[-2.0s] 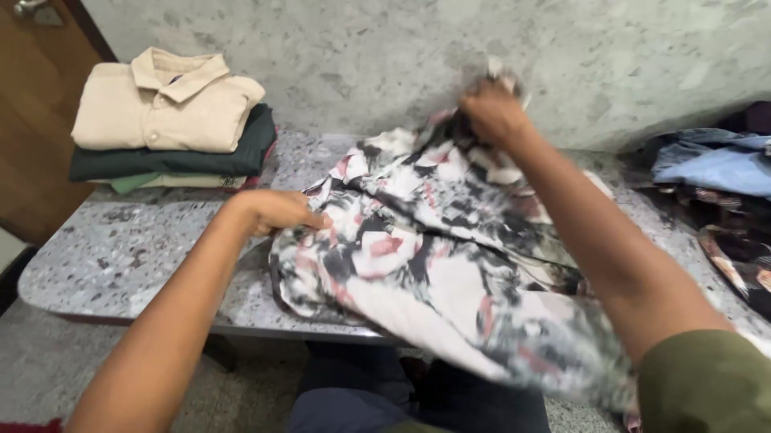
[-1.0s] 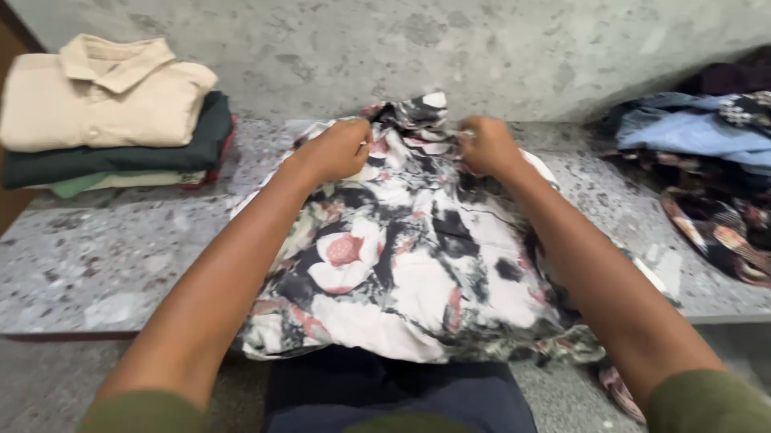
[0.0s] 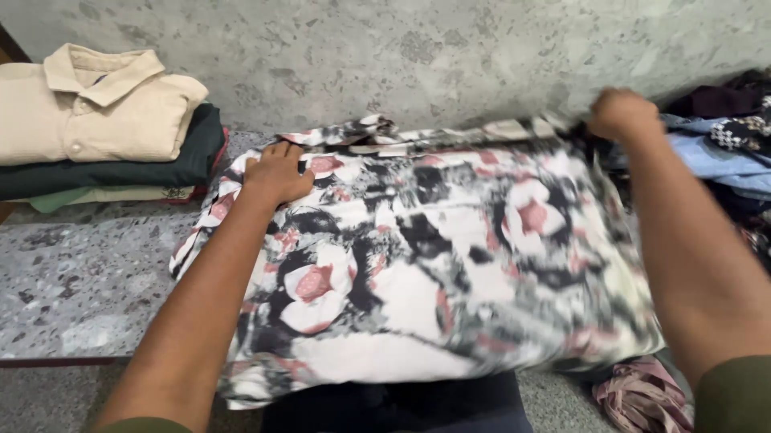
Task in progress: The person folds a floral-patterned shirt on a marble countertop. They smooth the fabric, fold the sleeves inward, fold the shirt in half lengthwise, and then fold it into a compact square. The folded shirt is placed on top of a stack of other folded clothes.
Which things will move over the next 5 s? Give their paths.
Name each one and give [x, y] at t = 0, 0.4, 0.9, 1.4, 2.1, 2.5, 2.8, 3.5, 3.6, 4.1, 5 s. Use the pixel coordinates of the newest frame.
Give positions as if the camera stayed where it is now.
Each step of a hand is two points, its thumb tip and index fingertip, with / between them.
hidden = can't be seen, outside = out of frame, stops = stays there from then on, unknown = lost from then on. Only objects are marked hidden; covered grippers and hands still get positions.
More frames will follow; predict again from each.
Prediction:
floral-patterned shirt: [416, 250] [411, 251] [409, 255] [405, 263] [409, 262] [406, 269] [403, 272] [402, 296] [409, 290] [407, 298] [414, 289]
left hand: [311, 169]/[297, 145] [333, 156]/[310, 133] [338, 167]/[301, 142] [288, 137]/[267, 124] [301, 126]/[291, 127] [305, 145]/[282, 105] [301, 154]/[268, 131] [352, 173]/[355, 155] [336, 163]/[337, 138] [283, 140]/[268, 145] [280, 131]/[276, 127]
right hand: [592, 134]/[602, 128] [460, 161]/[474, 143] [476, 181]/[495, 154] [486, 159]/[507, 139] [485, 152]/[514, 135] [487, 160]/[514, 141] [489, 168]/[515, 149] [359, 183]/[360, 153] [354, 186]/[358, 156] [356, 173]/[372, 163] [367, 141]/[360, 130]

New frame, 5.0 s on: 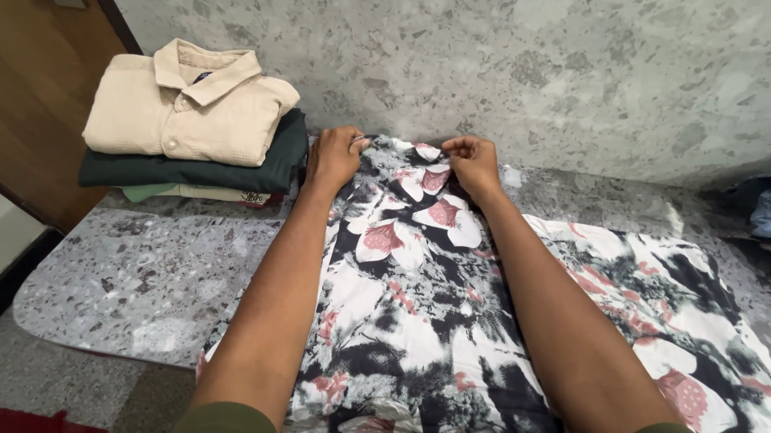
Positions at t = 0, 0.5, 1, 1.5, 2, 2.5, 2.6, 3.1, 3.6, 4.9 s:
left hand: [365, 141]/[361, 136] [367, 147]/[363, 134] [371, 156]/[372, 127] [379, 136]/[372, 138] [377, 130]/[372, 122] [378, 123]/[371, 120] [375, 124]/[369, 122] [378, 136]/[375, 131] [384, 138]/[375, 127] [371, 212]/[387, 204]
right hand: [451, 160]/[445, 147] [408, 172]/[401, 160] [387, 187]/[403, 154] [390, 188]/[406, 153] [392, 187]/[408, 153] [391, 186]/[414, 145] [382, 190]/[398, 153] [376, 205]/[393, 159] [385, 186]/[400, 142] [440, 211]/[442, 153]

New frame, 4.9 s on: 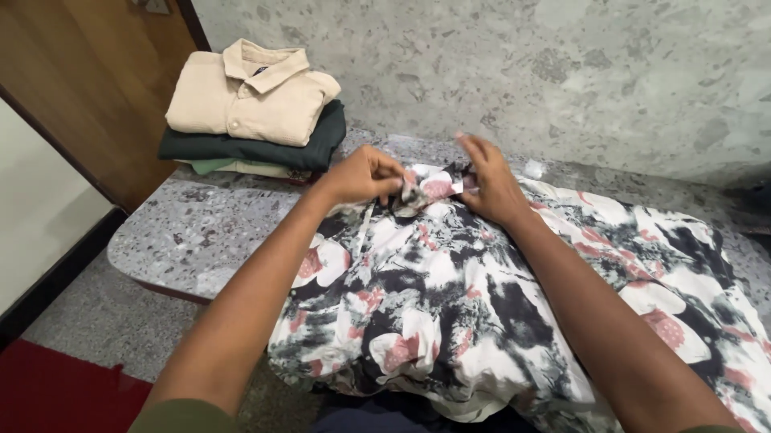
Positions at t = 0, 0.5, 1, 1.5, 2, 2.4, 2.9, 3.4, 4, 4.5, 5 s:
floral-patterned shirt: [496, 301] [502, 296] [502, 273] [492, 275] [494, 279] [498, 282] [501, 289] [482, 281] [479, 281] [487, 280] [491, 281]
left hand: [401, 181]/[414, 175] [398, 178]/[399, 175] [404, 153]/[403, 155] [405, 166]/[382, 176] [392, 144]/[387, 153] [374, 160]/[390, 147] [365, 158]/[369, 150] [361, 158]/[360, 142] [503, 185]/[510, 177] [496, 179]/[503, 157] [479, 181]/[481, 156]
right hand: [460, 186]/[465, 134] [469, 180]/[449, 161] [472, 164]/[459, 142] [454, 172]/[444, 167] [466, 157]/[465, 161] [485, 169]/[480, 159] [511, 174]/[497, 157] [652, 208]/[652, 200] [603, 205]/[624, 183] [601, 205]/[624, 179] [607, 197]/[662, 179]

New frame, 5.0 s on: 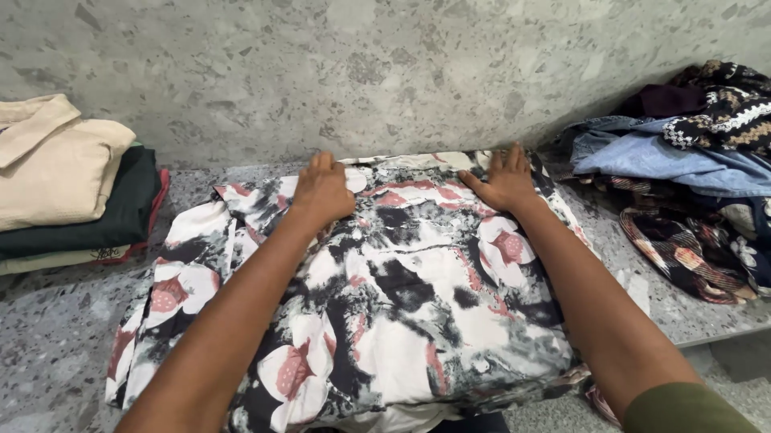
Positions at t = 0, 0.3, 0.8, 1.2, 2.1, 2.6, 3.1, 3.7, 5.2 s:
floral-patterned shirt: [385, 289] [389, 282] [388, 277] [396, 267] [392, 279] [383, 275] [390, 280] [395, 291] [395, 291]
left hand: [343, 193]/[338, 166] [341, 182]/[338, 161] [297, 160]/[299, 149] [262, 190]/[265, 164] [254, 183]/[259, 167] [234, 176]/[246, 163] [232, 219]/[239, 201] [248, 249]/[243, 228] [338, 204]/[338, 182]
right hand: [462, 176]/[499, 147] [462, 173]/[499, 145] [453, 163]/[488, 147] [446, 168]/[461, 141] [497, 172]/[486, 147] [515, 159]/[516, 158] [516, 191]/[510, 176] [531, 210]/[531, 194] [419, 185]/[428, 169]

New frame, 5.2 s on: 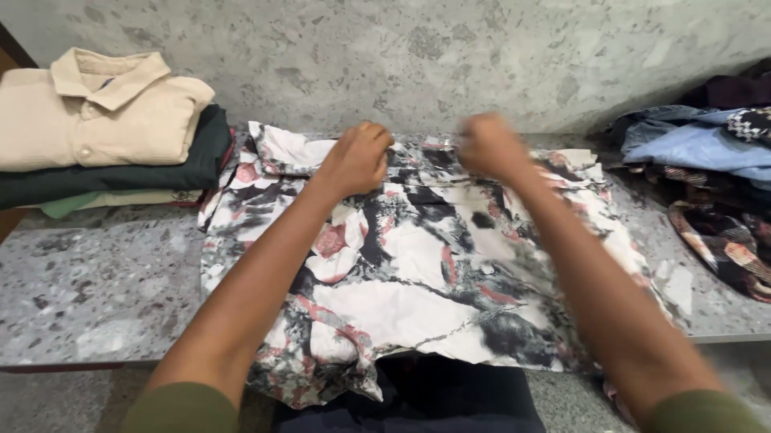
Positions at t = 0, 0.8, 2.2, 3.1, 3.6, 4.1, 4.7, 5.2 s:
floral-patterned shirt: [428, 250] [428, 259] [408, 257] [431, 261] [434, 264] [432, 257] stops
left hand: [381, 164]/[383, 144] [381, 164]/[377, 141] [295, 158]/[270, 138] [252, 134]/[250, 128] [262, 130]/[259, 126] [371, 167]/[371, 144] [420, 242]/[407, 239] [418, 255]/[416, 234]
right hand: [458, 152]/[469, 138] [395, 161]/[411, 132] [534, 166]/[569, 149] [476, 161]/[490, 134] [477, 161]/[493, 136] [475, 158]/[491, 133] [433, 195]/[435, 183] [456, 175]/[453, 168]

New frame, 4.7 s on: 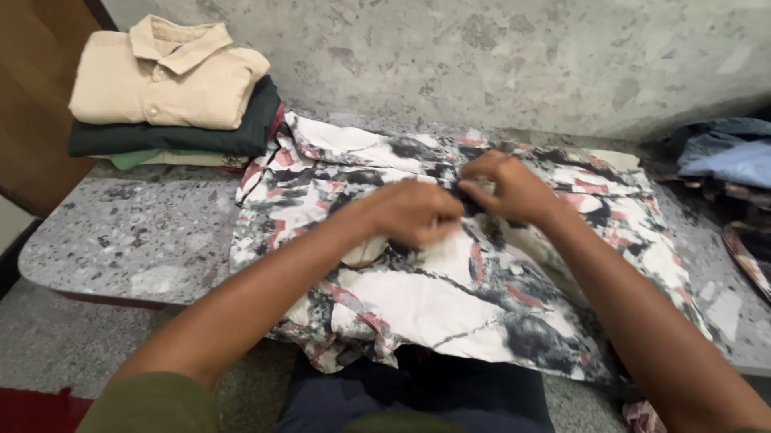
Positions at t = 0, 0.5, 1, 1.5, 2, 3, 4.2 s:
floral-patterned shirt: [458, 250] [458, 250] [455, 240] [456, 226] [458, 227] [452, 225] [456, 214]
left hand: [448, 230]/[436, 227] [445, 243]/[445, 222] [372, 153]/[339, 129] [377, 141]/[352, 126] [432, 315]/[395, 281] [300, 274]/[307, 266] [289, 209]/[286, 211]
right hand: [466, 187]/[469, 175] [492, 170]/[490, 163] [539, 171]/[585, 153] [541, 159]/[583, 142] [469, 296]/[475, 282] [437, 306]/[458, 290] [394, 203]/[392, 220]

